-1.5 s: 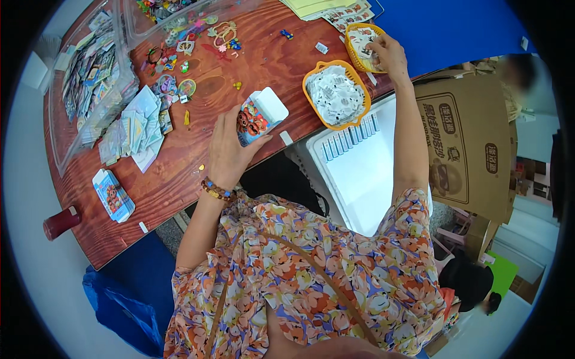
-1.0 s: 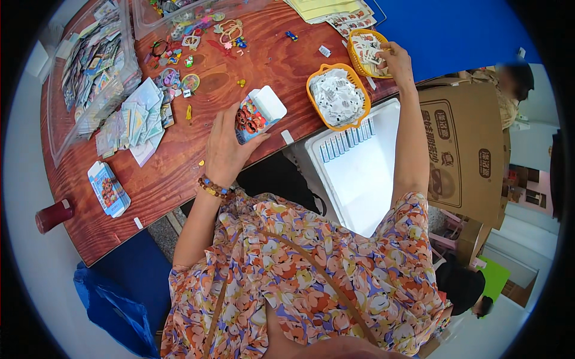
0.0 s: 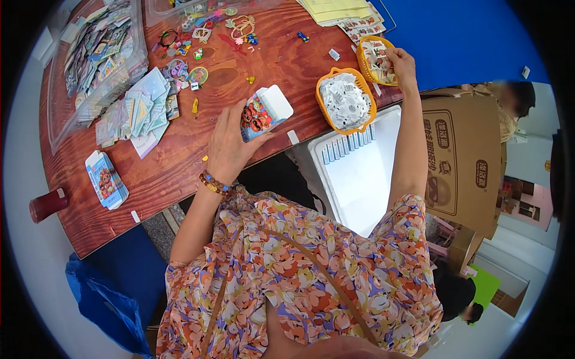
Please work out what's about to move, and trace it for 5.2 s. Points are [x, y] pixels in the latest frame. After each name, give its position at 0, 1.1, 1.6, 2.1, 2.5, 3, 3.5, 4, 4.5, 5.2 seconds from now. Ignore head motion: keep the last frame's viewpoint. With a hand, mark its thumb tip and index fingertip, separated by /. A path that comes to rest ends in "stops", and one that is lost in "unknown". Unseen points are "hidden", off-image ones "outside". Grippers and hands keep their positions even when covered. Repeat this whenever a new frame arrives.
blue cartoon-printed card box: [262, 115] [248, 111] [236, 103] [227, 128] [224, 142] [219, 152] [226, 157] [226, 159] [232, 159] [237, 147]
small picture sticker: [383, 55] [261, 103] hidden hidden hidden hidden hidden hidden hidden hidden
left hand: [269, 135]/[244, 100] [260, 128]/[230, 97] [251, 119]/[215, 93] [217, 132]/[203, 111] [216, 147]/[211, 128] [211, 150]/[202, 133] [217, 154]/[199, 133] [219, 155]/[201, 134] [222, 154]/[213, 135] [226, 144]/[222, 129]
right hand: [385, 51]/[384, 52] [264, 91]/[266, 84] [252, 113]/[249, 98] [246, 114]/[236, 104] [236, 123]/[222, 108] [234, 134]/[224, 125] [234, 135]/[222, 129] [239, 140]/[225, 134] [246, 144]/[233, 131] [255, 139]/[247, 121]

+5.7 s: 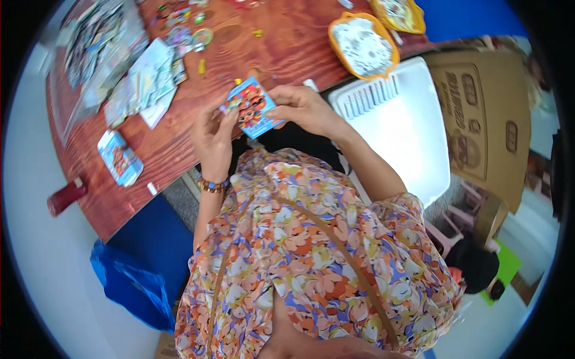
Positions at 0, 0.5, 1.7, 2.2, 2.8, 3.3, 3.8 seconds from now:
blue cartoon-printed card box: [251, 108] [390, 113] hidden hidden hidden hidden hidden
blue cartoon-printed card box: [119, 158] [119, 158] [119, 158] [121, 152] [195, 114] [203, 96] [208, 110]
left hand: [237, 110]/[228, 94] [241, 114]/[239, 94] [162, 138]/[150, 128] [133, 147]/[107, 158] [216, 127]/[169, 105] [217, 107]/[183, 94] [209, 119]/[180, 93]
right hand: [270, 115]/[260, 105] [399, 117]/[394, 116] [395, 90]/[397, 86] [414, 89]/[417, 84] [206, 85]/[196, 64] [224, 90]/[214, 71] [223, 86]/[212, 77]

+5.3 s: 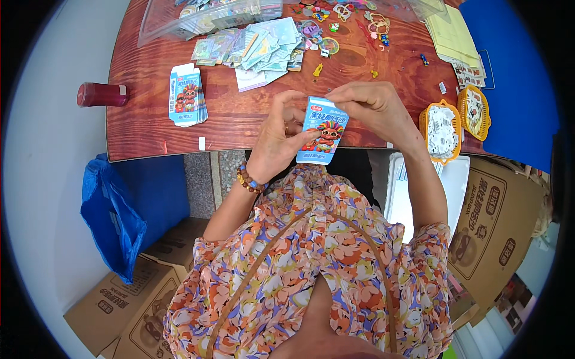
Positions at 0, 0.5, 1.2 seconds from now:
left hand: [317, 133]/[301, 96] [323, 135]/[320, 96] [320, 134]/[318, 104]

